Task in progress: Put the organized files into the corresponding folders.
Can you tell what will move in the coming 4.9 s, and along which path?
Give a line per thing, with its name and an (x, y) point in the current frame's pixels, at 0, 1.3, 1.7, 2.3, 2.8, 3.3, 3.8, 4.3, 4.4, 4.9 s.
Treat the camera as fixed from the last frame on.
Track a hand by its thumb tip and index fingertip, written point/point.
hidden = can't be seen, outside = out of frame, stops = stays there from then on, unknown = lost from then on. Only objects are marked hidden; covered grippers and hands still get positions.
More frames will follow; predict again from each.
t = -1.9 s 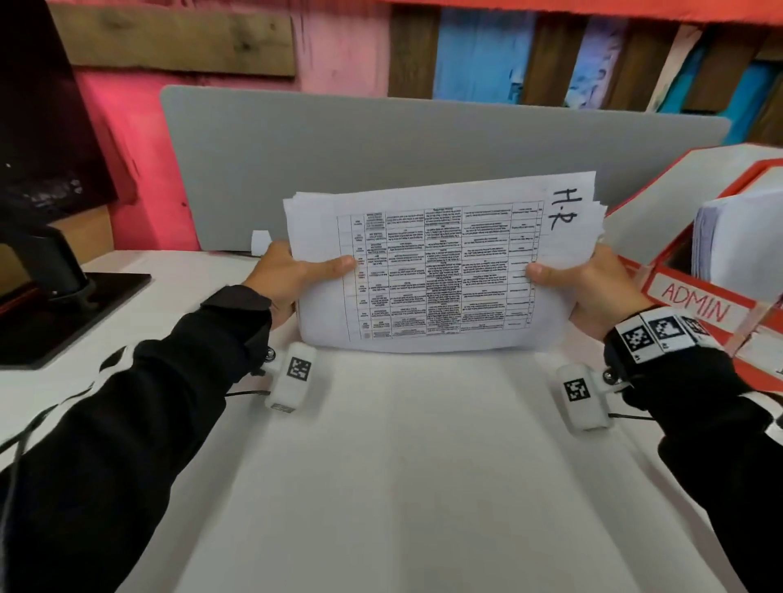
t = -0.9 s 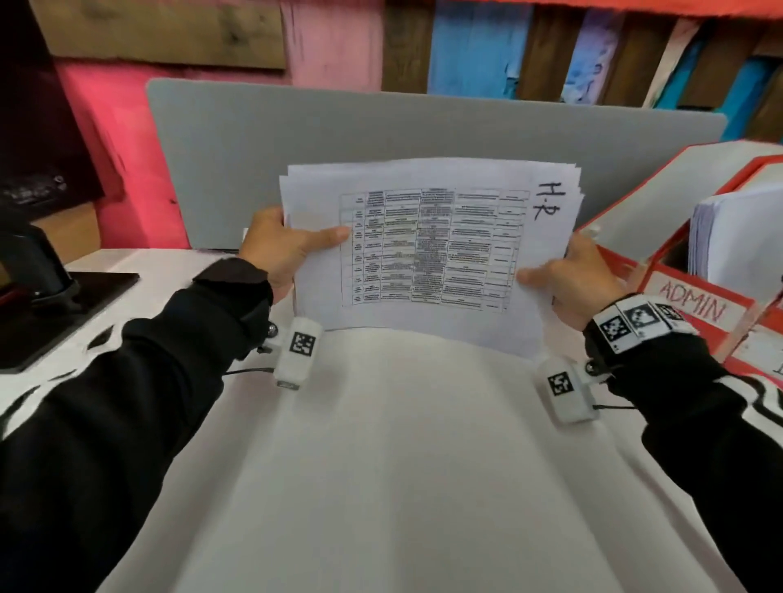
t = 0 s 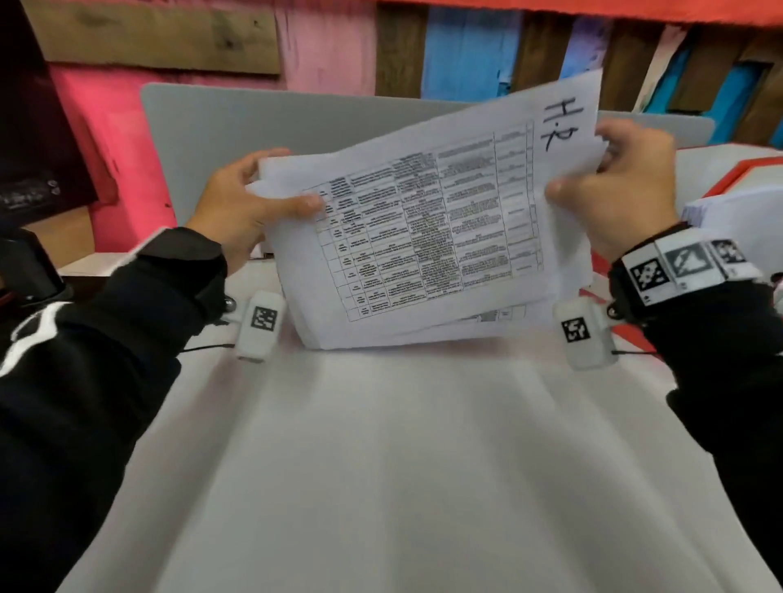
stack of printed papers marked H.R: (434, 226) (650, 290) (436, 262) (434, 203) (440, 199) (444, 208) (439, 203) (431, 198) (437, 197) (429, 189)
left hand: (320, 188)/(295, 162) (497, 275)/(521, 274) (373, 258)/(374, 238) (371, 162)/(362, 141) (378, 208)/(371, 195) (385, 265)/(377, 241) (407, 212)/(389, 187) (389, 214)/(379, 209) (391, 211)/(382, 210) (397, 231)/(386, 218)

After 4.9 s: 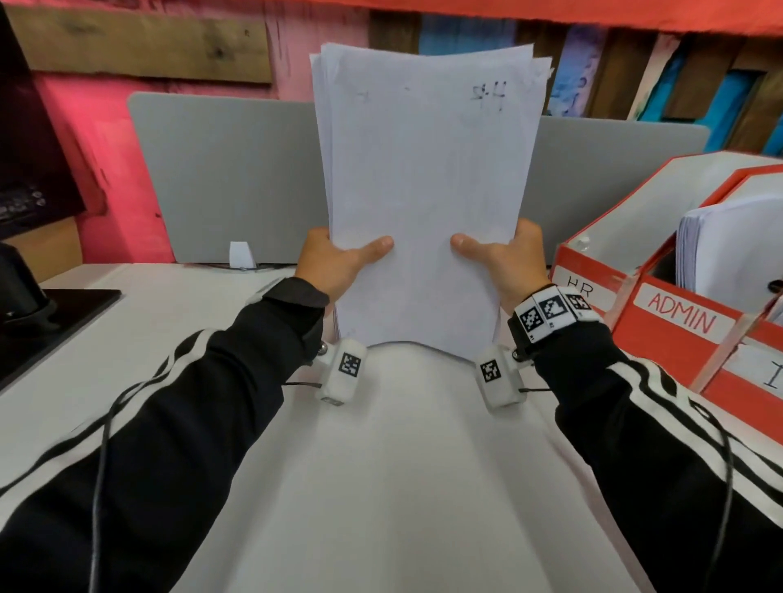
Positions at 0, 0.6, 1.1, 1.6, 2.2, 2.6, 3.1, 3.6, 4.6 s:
stack of printed papers marked H.R: (423, 200) (433, 211) (432, 216) (432, 220) (435, 222) (463, 114) (442, 204) (440, 215) (430, 217)
left hand: (391, 243)/(379, 230) (386, 156)/(377, 158) (350, 10)/(332, 76) (348, 36)/(339, 76) (396, 226)/(381, 214) (431, 190)/(424, 176) (378, 174)/(377, 189) (406, 193)/(393, 193) (400, 262)/(371, 257)
right hand: (451, 243)/(465, 222) (509, 147)/(529, 116) (527, 99)/(532, 60) (518, 87)/(517, 43) (518, 102)/(517, 63) (380, 129)/(426, 140) (520, 146)/(500, 127) (500, 170)/(502, 141) (474, 245)/(478, 227)

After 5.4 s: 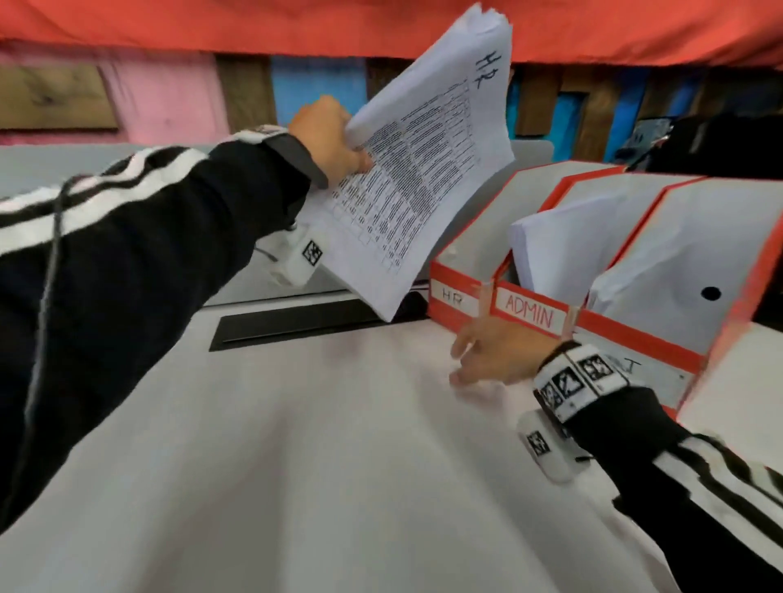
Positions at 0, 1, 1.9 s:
stack of printed papers marked H.R: (414, 171) (529, 186) hidden
left hand: (378, 163)/(350, 150) (513, 201)/(502, 184) (265, 503)/(274, 427)
right hand: (446, 382)/(451, 357) (481, 395)/(472, 376) (446, 437)/(438, 411)

